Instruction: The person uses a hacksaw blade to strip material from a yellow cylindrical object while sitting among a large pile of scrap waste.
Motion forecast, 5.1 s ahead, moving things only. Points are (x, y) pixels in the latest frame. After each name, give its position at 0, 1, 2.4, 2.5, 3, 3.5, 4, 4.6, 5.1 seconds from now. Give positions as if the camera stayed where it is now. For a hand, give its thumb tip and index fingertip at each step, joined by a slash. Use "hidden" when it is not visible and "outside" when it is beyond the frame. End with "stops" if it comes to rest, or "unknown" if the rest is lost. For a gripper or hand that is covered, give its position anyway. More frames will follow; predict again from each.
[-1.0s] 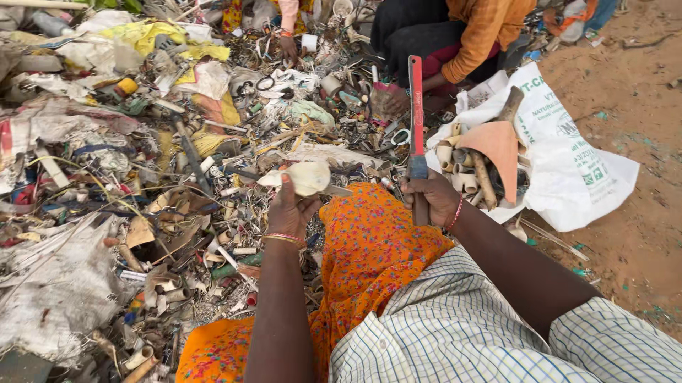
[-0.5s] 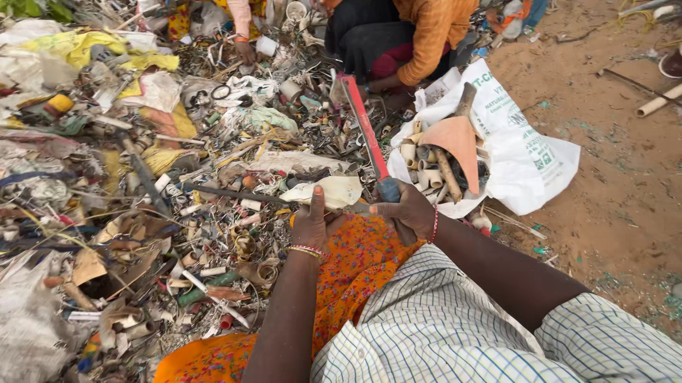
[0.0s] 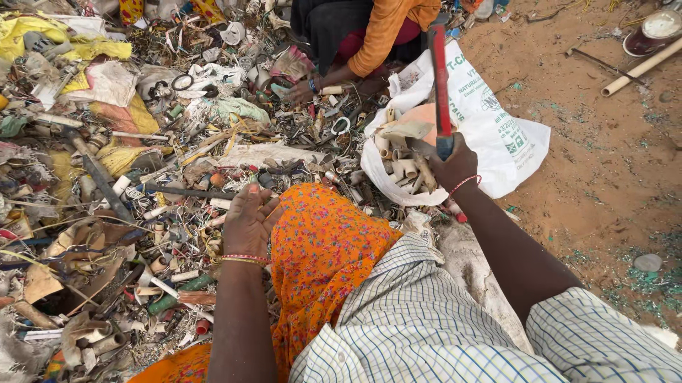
red hacksaw blade with blue grip: (441, 90) (406, 130) (361, 141) (368, 139) (418, 102) (397, 117) (372, 134) (400, 218) (594, 176)
pale yellow plastic piece: (408, 130) (435, 141) stops
left hand: (254, 189)/(257, 187) (221, 193)/(227, 187) (197, 221)/(204, 214) (199, 220)/(205, 214) (205, 216)/(212, 214) (204, 219)/(211, 216) (197, 218)/(204, 213) (168, 209)/(176, 207) (123, 211)/(130, 209)
right hand: (429, 156)/(441, 145) (419, 182)/(433, 169) (399, 168)/(398, 157) (408, 168)/(408, 156) (445, 139)/(449, 126) (431, 152)/(434, 138) (412, 167)/(412, 153) (428, 246)/(435, 235) (541, 203)/(548, 208)

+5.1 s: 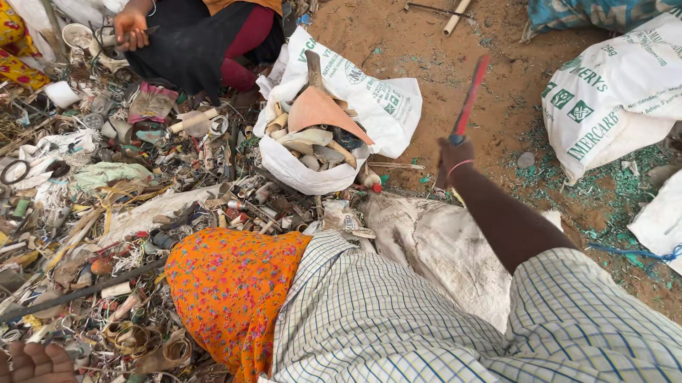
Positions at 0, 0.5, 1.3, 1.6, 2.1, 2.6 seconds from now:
red hacksaw blade with blue grip: (470, 99) (525, 73) (374, 198) (374, 216) (327, 190) (128, 160)
left hand: outside/(6, 342) outside/(12, 343) (26, 365)/(39, 351) (48, 357)/(60, 342) outside outside
right hand: (439, 140)/(447, 142) (499, 109)/(501, 112) (396, 219)/(397, 205) (394, 231)/(395, 218) (353, 214)/(351, 192) (180, 206)/(171, 182)

